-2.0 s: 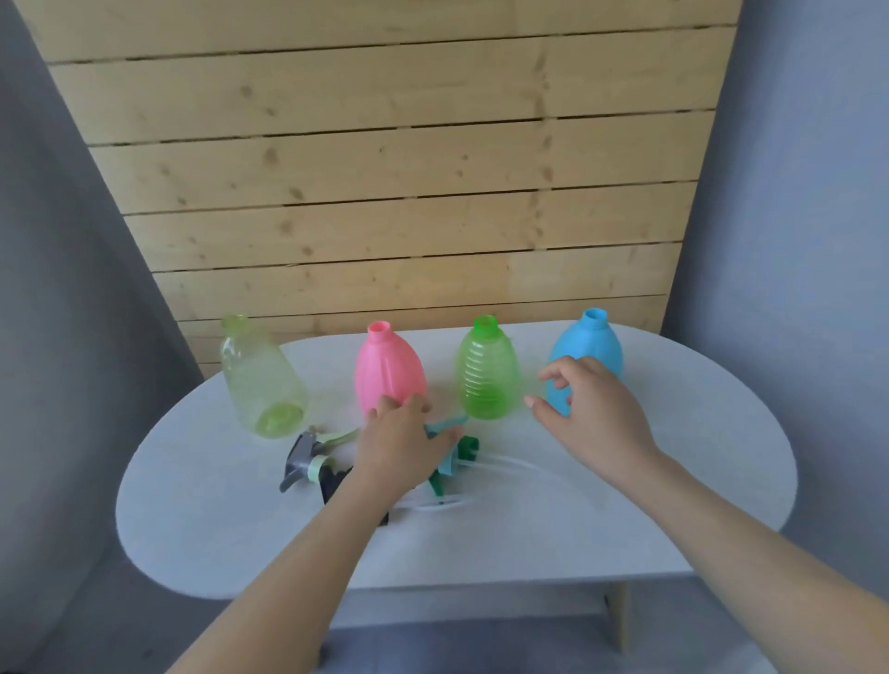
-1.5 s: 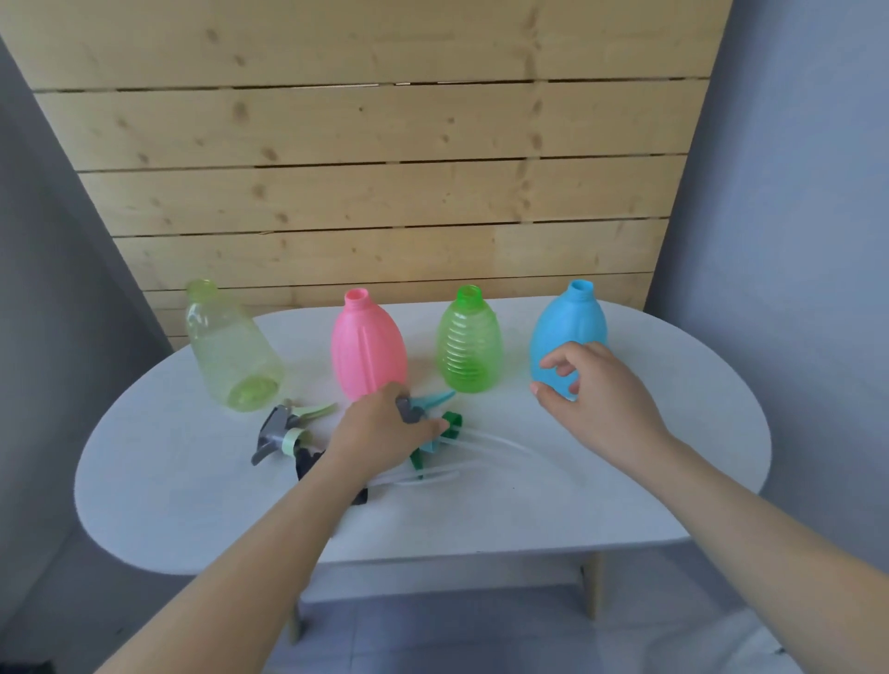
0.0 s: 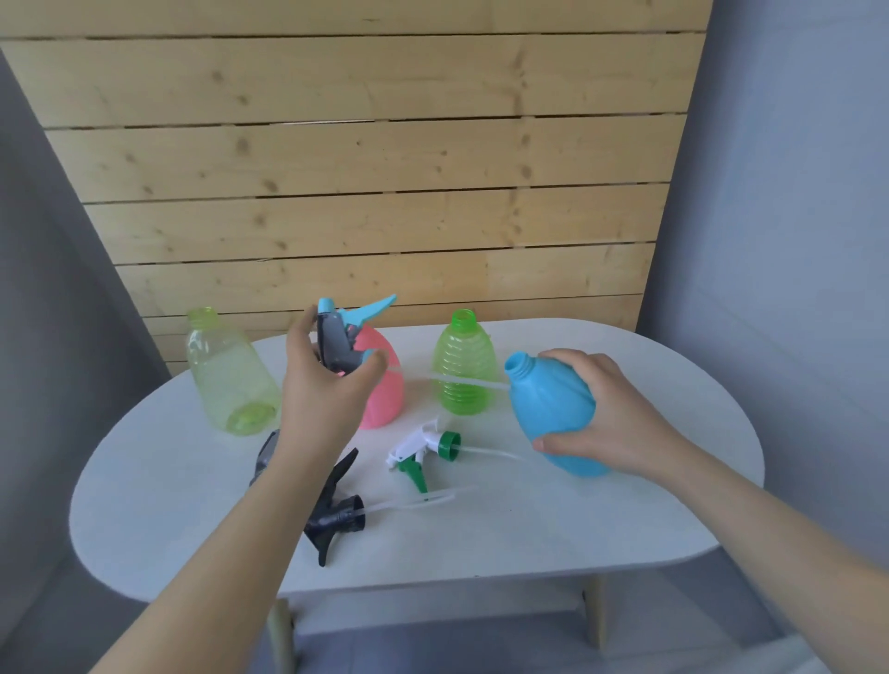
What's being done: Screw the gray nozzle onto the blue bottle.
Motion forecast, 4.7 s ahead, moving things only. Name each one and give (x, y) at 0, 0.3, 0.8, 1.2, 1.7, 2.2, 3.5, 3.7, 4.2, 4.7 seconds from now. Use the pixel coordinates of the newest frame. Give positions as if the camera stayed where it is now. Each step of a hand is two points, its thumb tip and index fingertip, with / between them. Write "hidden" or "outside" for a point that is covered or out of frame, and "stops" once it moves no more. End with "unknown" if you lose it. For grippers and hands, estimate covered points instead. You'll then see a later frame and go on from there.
blue plastic bottle: (554, 407) (543, 410) (528, 404) (526, 406) (499, 420) (510, 438) (480, 386) (482, 387) (489, 403) (486, 387)
gray spray nozzle with blue trigger: (342, 338) (319, 340) (332, 338) (332, 348) (412, 375) (414, 378) (363, 361) (364, 360) (371, 363) (369, 365)
left hand: (375, 352)/(325, 301) (355, 349)/(309, 313) (365, 353)/(323, 311) (369, 358)/(324, 317) (464, 400)/(437, 385) (456, 422)/(451, 403) (409, 381)/(410, 371) (410, 379)/(412, 369) (416, 389)/(419, 377) (416, 384)/(416, 374)
right hand: (534, 445)/(537, 358) (529, 454)/(528, 363) (519, 448)/(513, 359) (518, 454)/(511, 363) (501, 462)/(481, 371) (497, 481)/(476, 368) (516, 372)/(502, 354) (519, 372)/(505, 360) (525, 358)/(496, 384) (523, 369)/(501, 362)

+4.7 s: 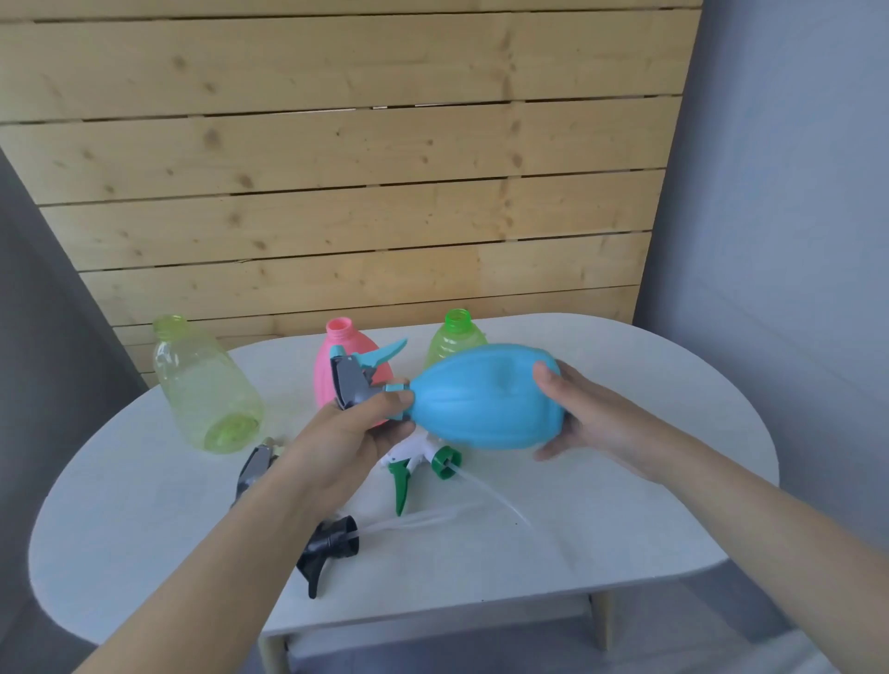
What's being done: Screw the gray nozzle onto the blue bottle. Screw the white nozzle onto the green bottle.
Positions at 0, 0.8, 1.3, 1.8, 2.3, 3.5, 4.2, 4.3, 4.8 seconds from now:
blue plastic bottle: (486, 396) (494, 408) (479, 406) (487, 397) (486, 402) (552, 356) (563, 354) stops
gray spray nozzle with blue trigger: (356, 378) (363, 371) (347, 377) (359, 378) (357, 367) (578, 271) (589, 269) stops
left hand: (409, 393)/(409, 382) (409, 407)/(406, 378) (394, 407)/(400, 380) (401, 393)/(410, 377) (400, 393)/(405, 371) (463, 409)/(474, 403) (456, 397)/(464, 396) (454, 393)/(455, 382) (472, 383)/(432, 369)
right hand: (527, 375)/(500, 365) (534, 366)/(507, 417) (526, 404)/(504, 391) (521, 396)/(511, 358) (524, 393)/(506, 392) (535, 371)/(569, 317) (548, 371)/(583, 320) (551, 374)/(583, 322) (553, 377)/(602, 334)

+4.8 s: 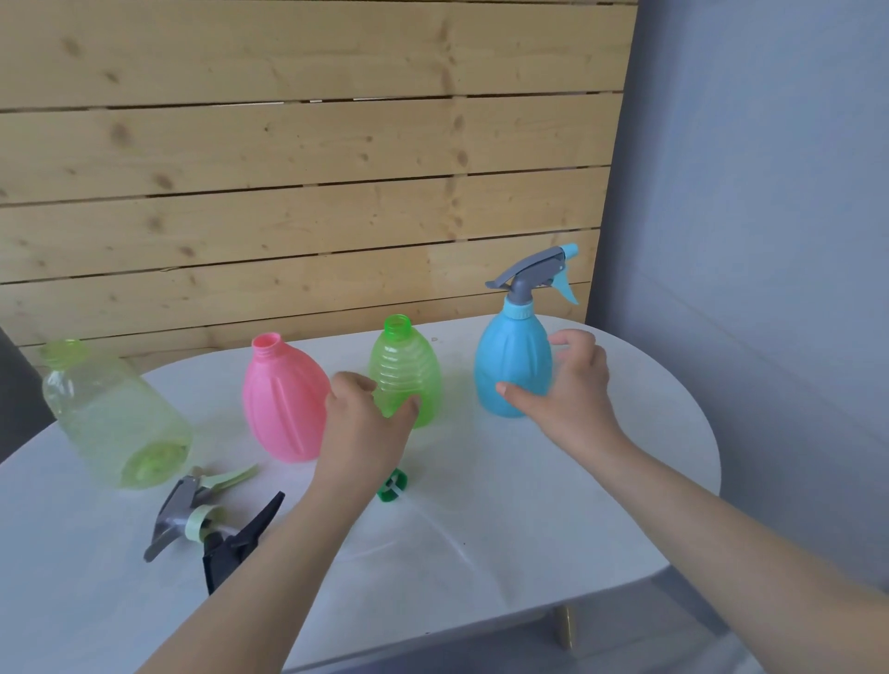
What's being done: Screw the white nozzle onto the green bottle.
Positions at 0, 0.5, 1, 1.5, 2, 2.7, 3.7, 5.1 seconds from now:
ribbed green bottle: (406, 370) (418, 366) (403, 457) (448, 477) (496, 479) (478, 500) (389, 519) (386, 455)
white spray nozzle with green trigger: (389, 486) (389, 486) (389, 486) (376, 477) (336, 453) (242, 469) (321, 472) (296, 499)
left hand: (416, 396)/(374, 383) (443, 369)/(393, 325) (418, 394)/(428, 373) (398, 471)/(378, 466) (376, 453)/(350, 409) (290, 450)/(266, 437) (377, 467)/(368, 438) (351, 462)/(348, 441)
right hand: (501, 385)/(549, 338) (474, 381)/(493, 356) (428, 449)/(433, 375) (457, 473)/(472, 389) (516, 493)/(495, 391) (529, 512)/(488, 416) (461, 533)/(419, 414) (463, 392)/(447, 375)

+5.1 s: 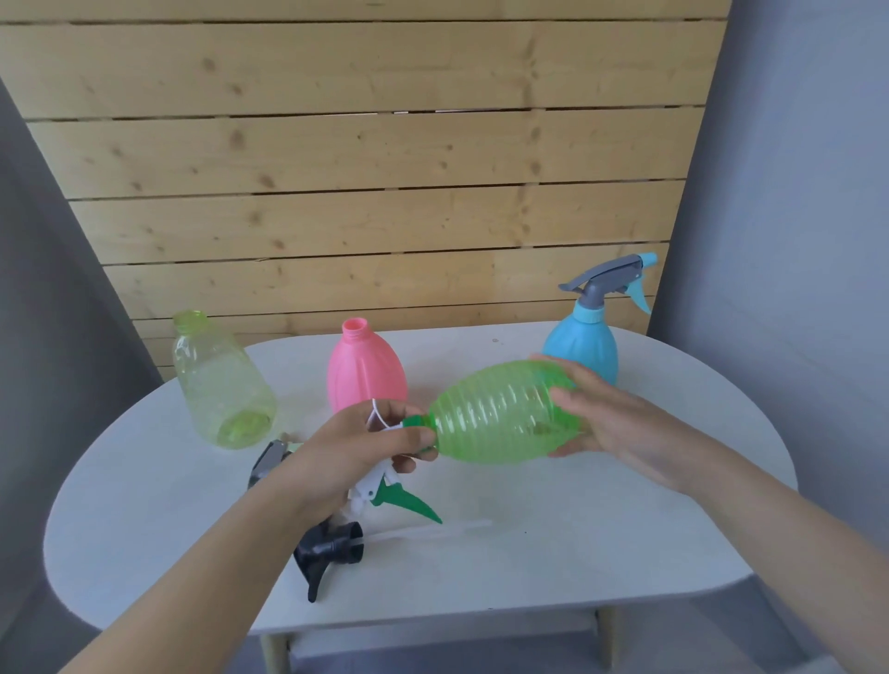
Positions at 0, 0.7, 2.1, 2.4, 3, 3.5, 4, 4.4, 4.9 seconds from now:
ribbed green bottle: (503, 413) (516, 424) (514, 408) (515, 426) (486, 413) (469, 379) stops
white spray nozzle with green trigger: (381, 466) (385, 459) (404, 389) (417, 367) (450, 296) (490, 296) stops
left hand: (431, 437)/(424, 421) (437, 433)/(427, 426) (391, 339)/(420, 357) (393, 334)/(429, 347) (453, 366)/(451, 341) (484, 380)/(458, 332) (487, 379)/(456, 331) (464, 397)/(429, 359) (345, 478)/(314, 480)
right hand: (541, 382)/(520, 369) (552, 384)/(521, 375) (545, 390)/(526, 373) (541, 386)/(519, 422) (501, 435)/(494, 396) (481, 398)/(489, 353) (485, 392)/(500, 348) (484, 402)/(494, 407) (385, 479)/(396, 486)

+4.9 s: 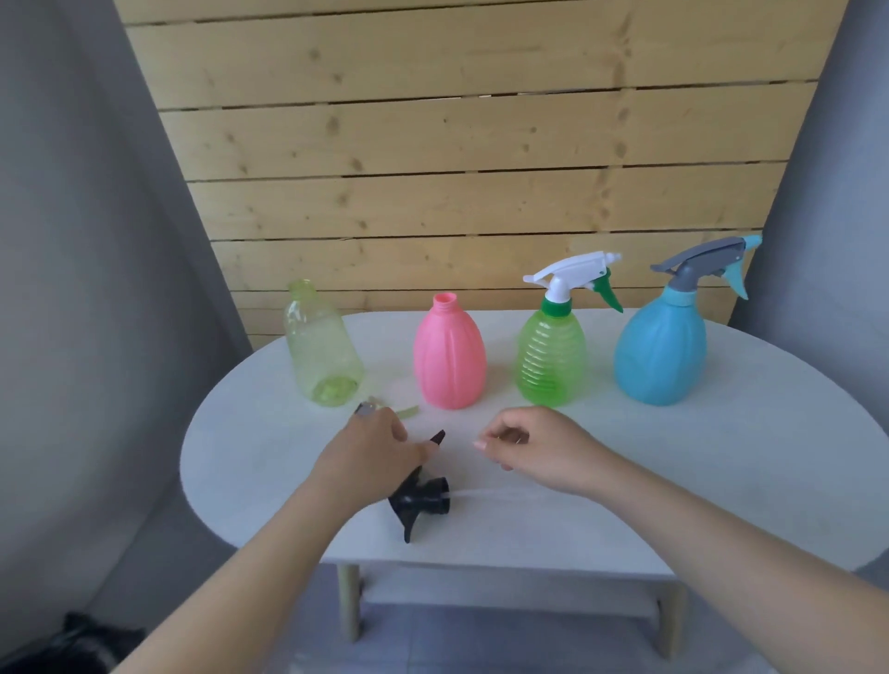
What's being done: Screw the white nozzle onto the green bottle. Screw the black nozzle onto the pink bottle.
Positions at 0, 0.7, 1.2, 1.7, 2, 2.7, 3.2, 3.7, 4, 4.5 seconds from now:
pink plastic bottle: (449, 353) (449, 353) (449, 353) (437, 361) (476, 372) (613, 420) (575, 420) (577, 433) (578, 420) (567, 388)
black spray nozzle: (415, 493) (391, 430) (326, 384) (313, 390) (329, 372) (403, 349) (459, 362) (490, 360) (465, 350) (449, 332)
left hand: (432, 439)/(402, 439) (409, 418)/(383, 403) (341, 379)/(333, 365) (327, 387)/(339, 388) (335, 372)/(350, 368) (396, 350)/(412, 345) (455, 363)/(464, 360) (521, 402)/(498, 360) (502, 380)/(481, 353) (484, 368)/(467, 330)
right hand: (471, 442)/(479, 450) (450, 444)/(455, 446) (432, 366)/(479, 324) (420, 380)/(461, 324) (466, 403)/(479, 321) (617, 471)/(586, 368) (577, 469)/(555, 361) (567, 473)/(544, 359) (565, 435)/(567, 339) (631, 340)/(580, 412)

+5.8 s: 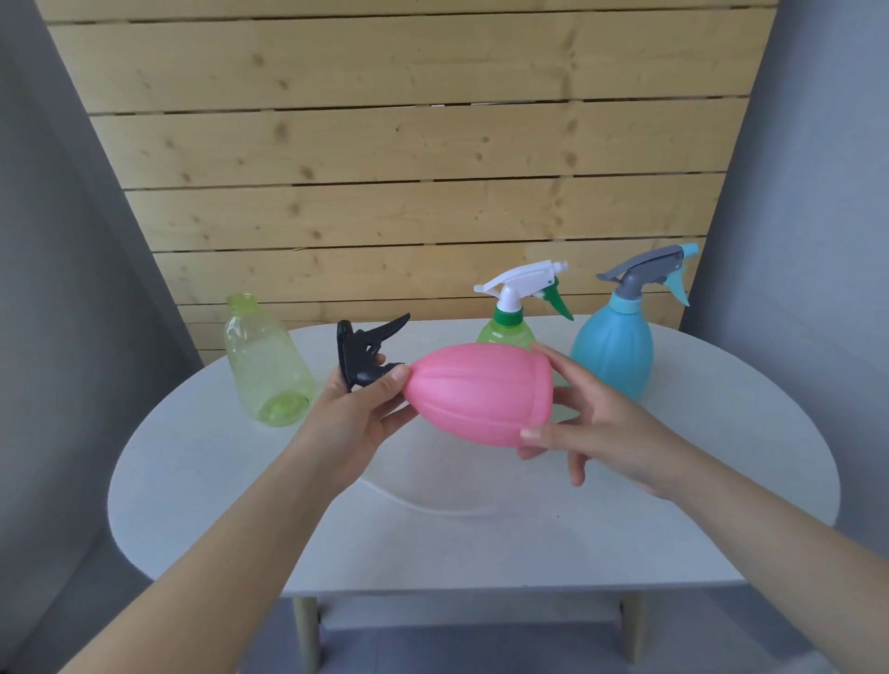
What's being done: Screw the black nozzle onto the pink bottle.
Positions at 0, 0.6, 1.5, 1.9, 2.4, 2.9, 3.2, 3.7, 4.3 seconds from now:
pink plastic bottle: (481, 395) (478, 394) (489, 393) (474, 401) (438, 365) (402, 364) (399, 372) stops
black spray nozzle: (364, 353) (369, 354) (378, 327) (364, 324) (367, 258) (402, 267) (402, 283) stops
left hand: (405, 375)/(393, 356) (404, 373)/(405, 366) (401, 360)/(411, 343) (384, 361)/(399, 344) (426, 345)/(421, 329) (412, 363)/(386, 318) (410, 368)/(380, 323) (409, 377)/(370, 329) (362, 392)/(348, 374)
right hand: (516, 424)/(519, 345) (511, 392)/(511, 344) (536, 374)/(503, 387) (519, 374)/(483, 397) (458, 381)/(451, 364) (423, 397)/(436, 339) (421, 398)/(431, 345) (416, 414)/(429, 351) (420, 424)/(427, 394)

